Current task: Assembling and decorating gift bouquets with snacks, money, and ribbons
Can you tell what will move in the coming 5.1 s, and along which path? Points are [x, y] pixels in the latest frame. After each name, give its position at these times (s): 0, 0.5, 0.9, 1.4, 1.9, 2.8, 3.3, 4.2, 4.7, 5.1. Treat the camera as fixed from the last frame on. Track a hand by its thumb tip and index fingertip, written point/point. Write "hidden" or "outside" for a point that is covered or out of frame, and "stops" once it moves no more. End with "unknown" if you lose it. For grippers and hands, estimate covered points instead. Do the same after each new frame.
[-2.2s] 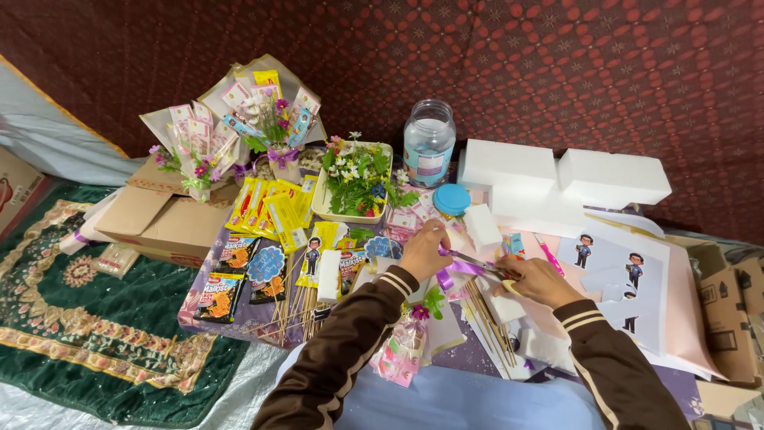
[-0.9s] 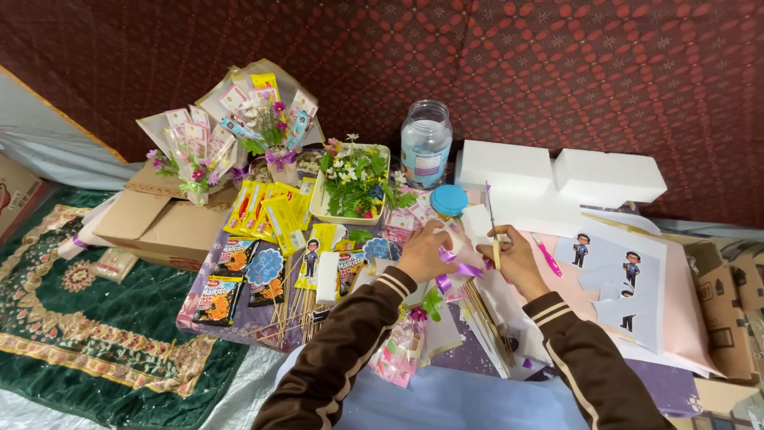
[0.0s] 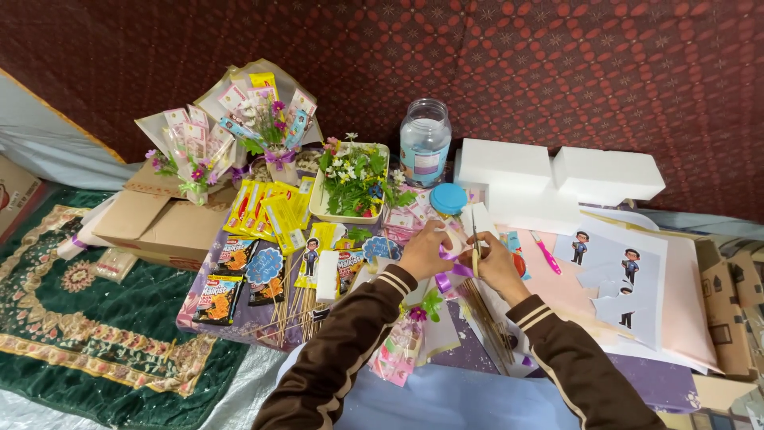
money bouquet with cartoon figure and purple bow: [417, 315] [415, 314] [411, 312] [405, 308] [409, 176] [418, 183] [424, 179] [416, 203] [398, 216] [392, 218]
scissors with cream handles: [475, 246] [492, 230] [484, 226] [462, 222] [533, 216] [480, 255] [489, 233] [487, 248] [475, 257] [461, 254]
left hand: [449, 265]/[449, 252] [437, 249]/[448, 244] [427, 246]/[439, 227] [421, 245]/[426, 219] [486, 316]/[471, 312] [441, 244]/[431, 237] [451, 247]/[433, 235] [444, 247]/[428, 261] [442, 255]/[440, 251] [441, 254]/[439, 254]
right hand: [456, 264]/[463, 245] [470, 242]/[482, 227] [457, 238]/[473, 226] [432, 234]/[447, 227] [498, 210]/[516, 211] [447, 261]/[470, 247] [456, 248]/[473, 237] [454, 257]/[477, 251] [444, 273]/[466, 258] [440, 265]/[456, 249]

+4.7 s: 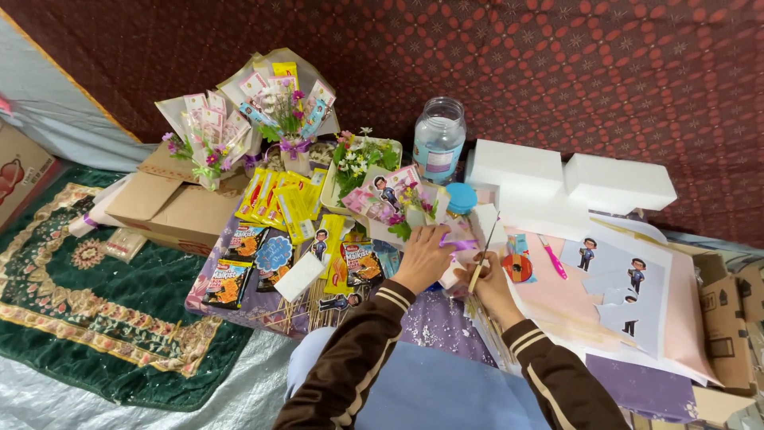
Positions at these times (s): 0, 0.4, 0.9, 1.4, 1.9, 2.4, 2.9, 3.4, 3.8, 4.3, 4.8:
scissors with cream handles: [483, 257] [471, 253] [466, 241] [469, 239] [467, 236] [473, 237] [493, 285] [496, 291] [494, 290] [493, 288] [500, 278]
left hand: [451, 253]/[449, 249] [450, 252]/[447, 253] [449, 254]/[447, 255] [449, 265]/[446, 257] [450, 266]/[447, 256] [452, 260]/[449, 257] [450, 259]/[449, 260] [451, 261]/[450, 262] [448, 264]/[453, 261] stops
right hand: [452, 271]/[474, 258] [448, 263]/[466, 248] [446, 261]/[457, 246] [458, 256]/[465, 242] [455, 258]/[459, 241] [458, 257]/[467, 244] [496, 306]/[501, 286] [493, 308]/[499, 295] [486, 310]/[493, 302] [488, 311]/[495, 302] [495, 297]/[507, 282]

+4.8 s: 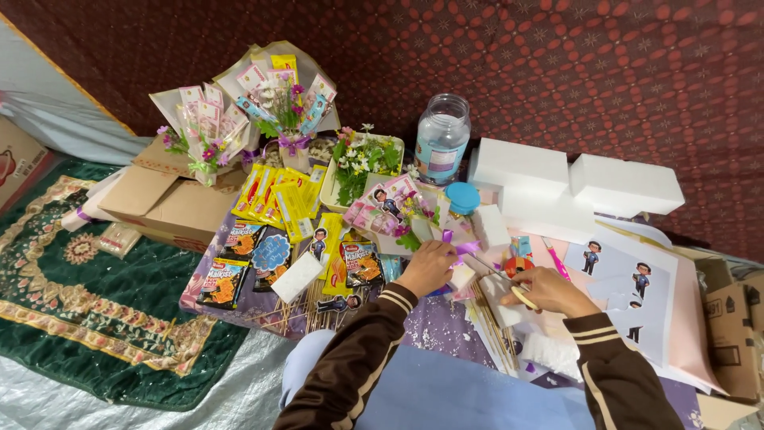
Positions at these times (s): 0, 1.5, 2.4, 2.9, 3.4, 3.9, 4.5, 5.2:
money bouquet with cartoon figure and purple bow: [408, 219] [425, 194] [420, 184] [419, 183] [421, 182] [419, 185] [439, 177] [474, 189]
scissors with cream handles: [506, 282] [501, 241] [474, 283] [475, 281] [473, 280] [472, 279] [501, 296] [502, 304]
left hand: [451, 271]/[456, 260] [457, 254]/[432, 244] [439, 235]/[426, 229] [438, 230]/[427, 225] [440, 231]/[427, 224] [440, 234]/[426, 226] [442, 241]/[432, 228] [449, 255]/[447, 244]
right hand: [502, 301]/[513, 286] [464, 257]/[489, 247] [461, 305]/[460, 286] [464, 302]/[460, 286] [462, 301]/[460, 285] [461, 298]/[463, 283] [523, 316]/[487, 311] [532, 308]/[493, 331]

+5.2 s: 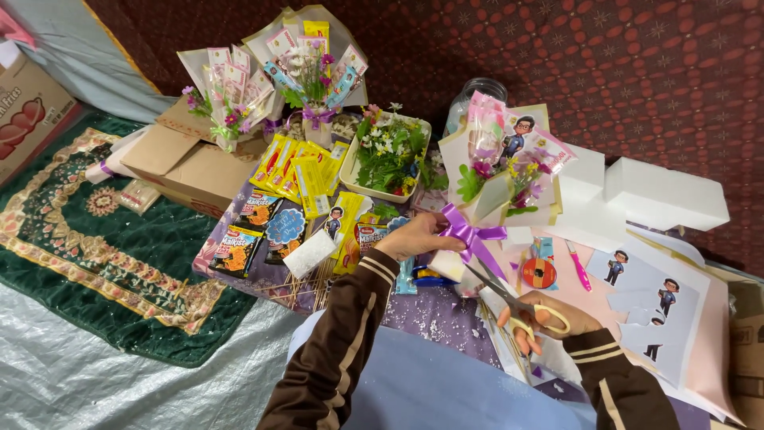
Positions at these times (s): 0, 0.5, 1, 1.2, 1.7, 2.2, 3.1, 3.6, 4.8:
money bouquet with cartoon figure and purple bow: [499, 182] [498, 189] [491, 193] [491, 195] [489, 194] [490, 199] [462, 156] [454, 150] [437, 137]
scissors with cream handles: [513, 305] [510, 305] [511, 303] [511, 303] [513, 301] [514, 302] [509, 237] [510, 229] [500, 247]
left hand: [463, 248]/[463, 236] [464, 251]/[454, 223] [468, 251]/[455, 230] [464, 249]/[453, 230] [464, 248]/[450, 240] [465, 253]/[452, 233] [478, 225]/[451, 201] [474, 220]/[443, 197] [448, 210]/[434, 191]
right hand: [545, 312]/[500, 330] [532, 321]/[494, 325] [510, 326]/[498, 318] [510, 328]/[500, 320] [508, 327]/[501, 314] [507, 328]/[502, 313] [474, 241]/[501, 230] [481, 233]/[504, 222] [476, 254]/[495, 237]

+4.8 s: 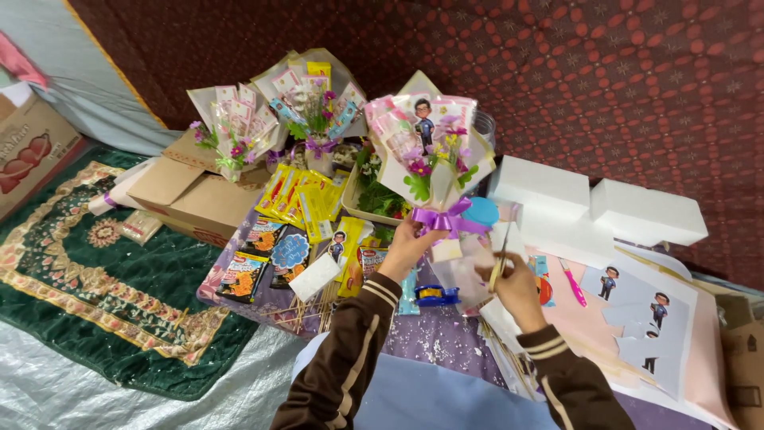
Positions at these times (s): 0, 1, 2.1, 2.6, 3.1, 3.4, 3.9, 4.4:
money bouquet with cartoon figure and purple bow: [434, 165] [494, 199] [463, 190] [403, 166] [458, 181] [447, 171] [447, 175] [428, 164]
scissors with cream handles: [498, 265] [453, 311] stops
blue tape dispenser: [437, 296] [437, 296] [437, 296] [438, 284] [462, 251] [459, 253] [456, 261] [451, 245]
left hand: [447, 232]/[433, 214] [465, 290]/[463, 245] [463, 272]/[452, 246] [417, 227]/[401, 214] [439, 250]/[436, 233] [421, 245]/[427, 226] [414, 246]/[423, 230] [412, 236]/[413, 233]
right hand: [475, 273]/[492, 256] [481, 263]/[494, 237] [460, 272]/[497, 225] [427, 305]/[458, 282] [455, 247]/[462, 234] [479, 253]/[469, 251] [468, 261]/[466, 266] [481, 262]/[481, 264]

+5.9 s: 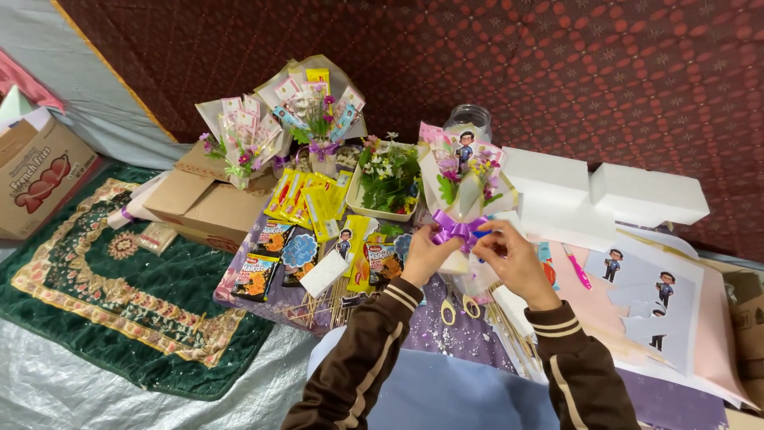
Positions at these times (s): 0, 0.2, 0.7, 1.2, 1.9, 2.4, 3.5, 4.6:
money bouquet with cartoon figure and purple bow: [463, 191] [465, 190] [475, 187] [486, 183] [488, 166] [481, 168] [478, 178] [430, 194]
left hand: [463, 242]/[444, 229] [471, 244]/[448, 230] [474, 243]/[452, 225] [474, 246]/[459, 226] [477, 248]/[464, 226] [484, 247]/[474, 230] [475, 251]/[473, 227] [479, 253]/[464, 230]
right hand: [474, 251]/[477, 229] [472, 249]/[487, 231] [476, 247]/[492, 228] [481, 249]/[501, 225] [473, 256]/[510, 216] [486, 245]/[523, 211] [493, 247]/[526, 213] [529, 222]/[523, 212]

